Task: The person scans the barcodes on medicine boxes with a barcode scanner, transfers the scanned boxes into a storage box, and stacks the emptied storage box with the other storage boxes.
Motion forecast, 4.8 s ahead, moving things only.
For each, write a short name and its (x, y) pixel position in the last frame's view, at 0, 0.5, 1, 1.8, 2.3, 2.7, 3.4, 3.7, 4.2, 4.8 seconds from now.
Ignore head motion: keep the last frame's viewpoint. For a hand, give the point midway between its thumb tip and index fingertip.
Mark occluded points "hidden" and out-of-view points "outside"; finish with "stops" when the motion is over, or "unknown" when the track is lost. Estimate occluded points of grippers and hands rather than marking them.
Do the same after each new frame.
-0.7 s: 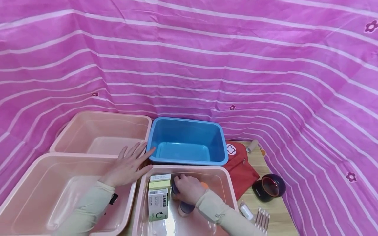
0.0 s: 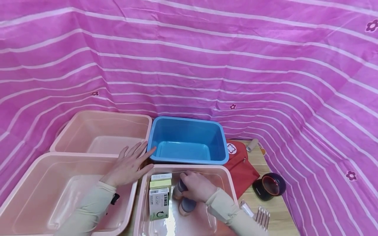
dark bottle with gray cap: (180, 189) (197, 177) (240, 172) (267, 187) (271, 187) (269, 186) (243, 160) (216, 147) (181, 137) (167, 137)
right hand: (178, 189) (197, 178) (241, 171) (273, 181) (277, 182) (274, 180) (247, 153) (217, 140) (177, 131) (161, 131)

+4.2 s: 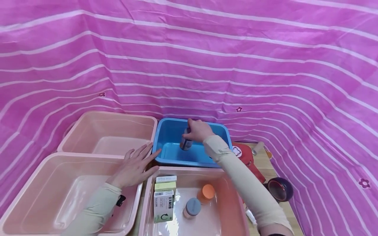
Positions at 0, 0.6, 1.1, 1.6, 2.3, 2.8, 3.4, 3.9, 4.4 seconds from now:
dark bottle with gray cap: (187, 140) (173, 139) (169, 142) stops
pale-label bottle with gray cap: (192, 208) (192, 208) (192, 208) (192, 208) (192, 208) (190, 209) (190, 211) (191, 190) (200, 170)
right hand: (183, 133) (166, 132) (164, 135) (161, 134) (178, 180) (186, 210) (186, 210) (187, 192) (196, 172)

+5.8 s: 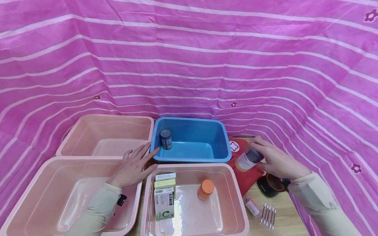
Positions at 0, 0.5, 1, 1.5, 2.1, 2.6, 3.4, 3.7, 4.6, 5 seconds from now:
pale-label bottle with gray cap: (248, 160) (267, 173) (271, 180) (271, 181) (259, 172) (226, 147) (182, 137) (178, 139) stops
right hand: (250, 159) (271, 175) (275, 183) (274, 183) (261, 174) (223, 145) (176, 134) (173, 135) (171, 139) (168, 135)

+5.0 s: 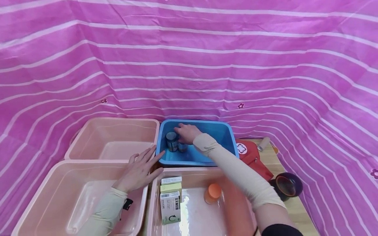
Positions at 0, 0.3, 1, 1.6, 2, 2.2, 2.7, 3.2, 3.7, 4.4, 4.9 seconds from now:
orange medicine bottle: (213, 193) (213, 193) (210, 196) (209, 196) (206, 191) (205, 188) (215, 176) (251, 174) (281, 183) (284, 185) (273, 176)
right hand: (174, 138) (181, 150) (208, 194) (207, 199) (203, 190) (202, 188) (213, 178) (255, 173) (285, 184) (289, 186) (274, 176)

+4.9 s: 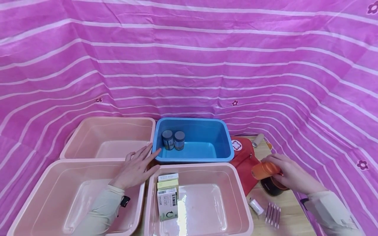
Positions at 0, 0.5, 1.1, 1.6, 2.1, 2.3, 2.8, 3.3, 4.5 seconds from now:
orange medicine bottle: (266, 170) (241, 150) (207, 134) (193, 135) (189, 137) stops
right hand: (267, 170) (242, 149) (205, 133) (189, 135) (183, 136) (183, 135) (178, 136) (168, 175) (166, 203)

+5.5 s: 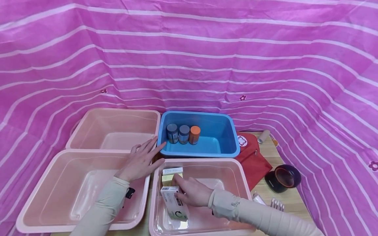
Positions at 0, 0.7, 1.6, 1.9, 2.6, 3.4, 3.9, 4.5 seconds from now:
white and green medicine box: (174, 203) (185, 179) (247, 153) (264, 161) (271, 176) (271, 178) (269, 175) (257, 154)
right hand: (170, 192) (187, 179) (254, 154) (273, 162) (277, 178) (277, 180) (275, 177) (265, 154)

